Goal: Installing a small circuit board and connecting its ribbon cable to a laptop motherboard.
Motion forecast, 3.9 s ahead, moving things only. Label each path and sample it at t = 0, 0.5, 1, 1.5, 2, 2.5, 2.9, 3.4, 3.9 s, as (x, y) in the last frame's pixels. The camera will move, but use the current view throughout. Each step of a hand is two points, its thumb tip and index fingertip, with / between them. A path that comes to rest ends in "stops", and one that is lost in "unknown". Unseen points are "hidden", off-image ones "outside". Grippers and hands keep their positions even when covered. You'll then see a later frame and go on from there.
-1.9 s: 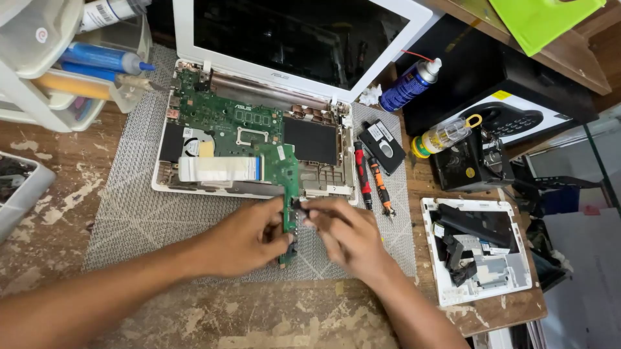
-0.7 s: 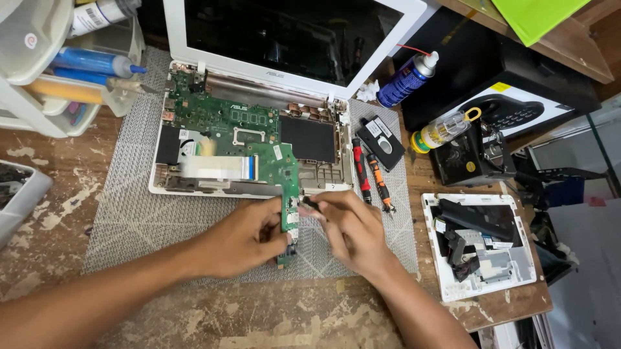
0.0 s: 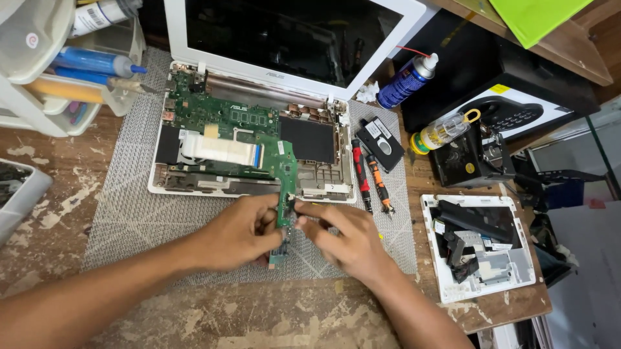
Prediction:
small green circuit board with white ribbon cable: (285, 198) (300, 203) (301, 204) (301, 206) (300, 205) (304, 205) (305, 205) (304, 209) (298, 203)
small black brush: (307, 215) (320, 206) (319, 208) (323, 203) (309, 220) (306, 222) (308, 223) (339, 200) (318, 210)
left hand: (276, 238)/(285, 231) (274, 254)/(294, 231) (282, 257)/(285, 258) (286, 256)/(297, 254) (282, 257)/(295, 252) (284, 255)/(287, 258) (283, 255)/(280, 258) (281, 250)/(277, 257) (290, 242)/(298, 239)
right hand: (314, 223)/(304, 230) (321, 209)/(321, 201) (319, 210)/(327, 213) (327, 204)/(332, 207) (315, 222)/(318, 223) (315, 225)/(313, 226) (318, 227)/(319, 231) (341, 205)/(346, 201) (314, 215)/(318, 210)

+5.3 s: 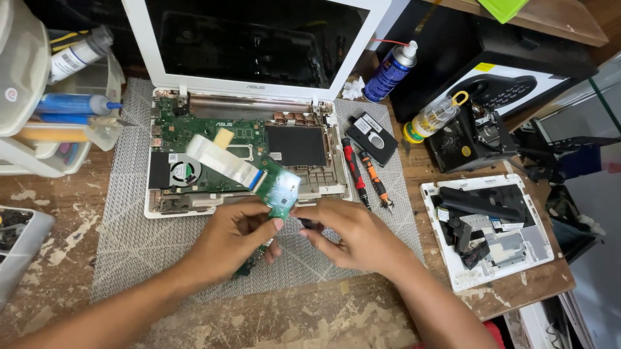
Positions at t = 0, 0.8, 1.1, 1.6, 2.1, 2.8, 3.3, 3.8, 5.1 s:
small black brush: (310, 224) (297, 228) stops
yellow toothbrush: hidden (329, 219) (321, 213) (313, 217) (316, 225) (317, 219) (312, 227) (315, 224) (318, 221)
left hand: (280, 230)/(289, 222) (277, 213)/(278, 221) (280, 215)/(283, 224) (283, 226)/(291, 232) (282, 236)/(291, 231) stops
right hand: (306, 229)/(295, 218) (323, 220)/(315, 214) (314, 214)/(310, 217) (307, 222)/(298, 219) (307, 227)/(304, 227) (308, 218)/(306, 218) (302, 225)/(299, 229) (306, 223)/(303, 226) (308, 218)/(305, 220)

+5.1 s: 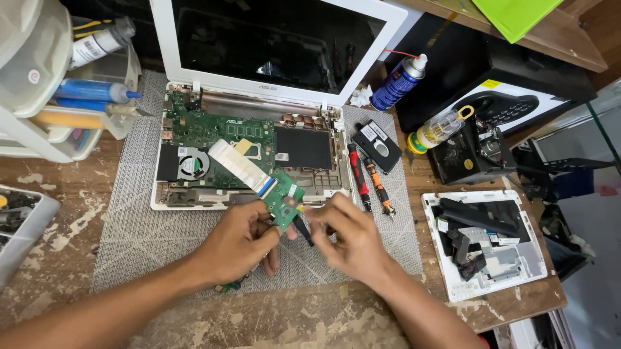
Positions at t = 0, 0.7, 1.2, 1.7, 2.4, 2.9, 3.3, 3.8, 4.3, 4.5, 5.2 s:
yellow toothbrush: (323, 223) (321, 226) (321, 226) (310, 237) (320, 229) (321, 228) (320, 228) (321, 229) (321, 227) (322, 226) (325, 221)
left hand: (285, 234)/(294, 236) (285, 236)/(294, 237) (286, 236)/(293, 237) (281, 235)/(282, 238) (284, 236)/(293, 237) (281, 222)/(289, 225) (282, 223)/(289, 221) (285, 238)/(291, 239) (285, 233)/(293, 234) (285, 233)/(292, 234) (282, 234)/(287, 238)
right hand: (313, 220)/(311, 221) (312, 221)/(310, 225) (312, 221)/(309, 225) (300, 232)/(298, 238) (309, 223)/(308, 229) (315, 224)/(310, 228) (314, 223)/(308, 226) (312, 225)/(309, 229) (314, 223)/(311, 227) (315, 223)/(310, 224) (319, 221)/(312, 224)

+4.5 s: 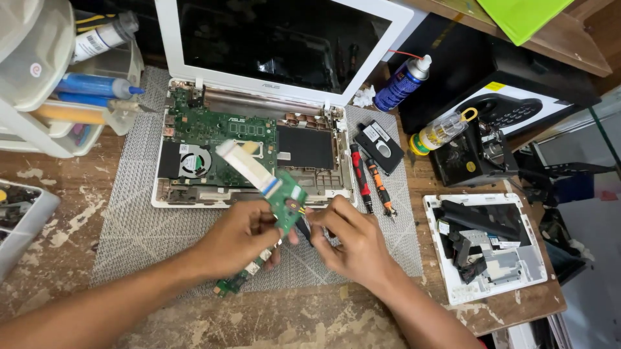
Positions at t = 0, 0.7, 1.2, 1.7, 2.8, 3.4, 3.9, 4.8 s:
small green circuit board with white ribbon cable: (280, 219) (282, 220) (284, 232) stops
yellow toothbrush: (324, 226) (327, 221) (333, 209) (334, 210) (343, 202) (331, 212) (335, 208) (340, 206)
left hand: (287, 232)/(294, 234) (284, 234)/(289, 238) (283, 244)/(293, 246) (282, 247)/(291, 249) stops
right hand: (317, 223)/(312, 224) (321, 221)/(314, 224) (335, 224)/(312, 227) (341, 225)/(313, 230) (346, 215)/(321, 220) (336, 225)/(311, 230) (343, 221)/(316, 225) (344, 222)/(321, 228)

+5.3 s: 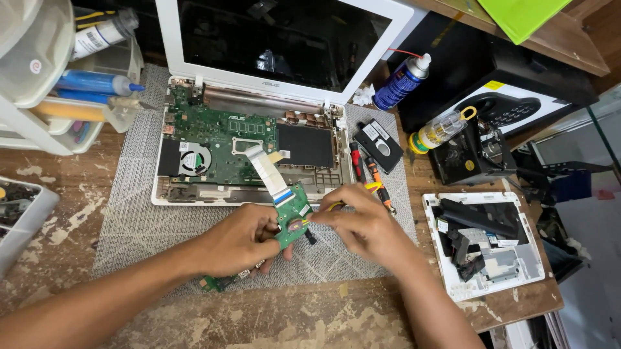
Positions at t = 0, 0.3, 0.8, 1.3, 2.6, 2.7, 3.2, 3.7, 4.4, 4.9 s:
small green circuit board with white ribbon cable: (282, 231) (281, 230) (282, 230) (283, 230) (283, 230) (283, 230) (277, 217) (283, 220) (280, 220) (283, 231)
yellow toothbrush: (335, 206) (339, 202) (339, 201) (331, 207) (336, 202) (336, 204) (321, 227) (320, 230) (322, 229) (344, 201)
left hand: (278, 247)/(287, 247) (278, 246)/(285, 248) (278, 247)/(285, 249) (279, 247)/(285, 248) (279, 247)/(287, 247) (280, 246)/(289, 246) (276, 219)/(284, 226) (279, 225)/(290, 233) (283, 219)/(293, 231) (281, 230)/(291, 242)
right hand: (340, 220)/(314, 224) (343, 215)/(319, 220) (343, 214)/(318, 218) (337, 221)/(308, 224) (336, 213)/(314, 217) (330, 214)/(311, 216) (315, 230)/(315, 231) (314, 231)/(313, 231) (316, 229)/(315, 230) (341, 211)/(322, 215)

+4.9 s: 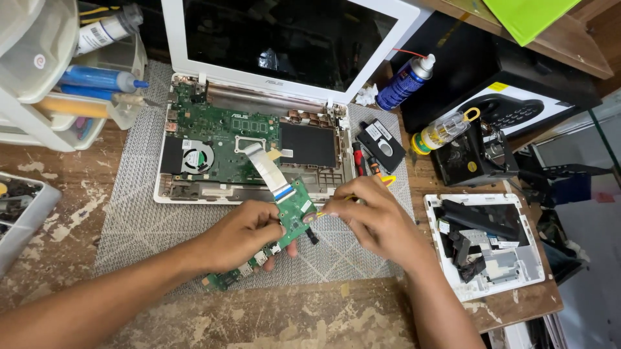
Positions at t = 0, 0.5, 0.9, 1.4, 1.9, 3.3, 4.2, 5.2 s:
yellow toothbrush: (347, 201) (338, 206) (335, 206) (330, 210) (342, 200) (341, 201) (332, 208) (338, 204)
left hand: (284, 229)/(293, 241) (288, 229)/(293, 241) (287, 228)/(291, 241) (287, 227)/(291, 240) (287, 227)/(291, 240) (289, 221)/(293, 238) (290, 216)/(293, 244) (294, 214)/(295, 244)
right hand: (345, 211)/(325, 214) (348, 221)/(313, 219) (343, 223)/(311, 220) (340, 225)/(309, 224) (349, 213)/(319, 211) (350, 213)/(319, 213) (343, 222)/(310, 223) (343, 219)/(310, 216)

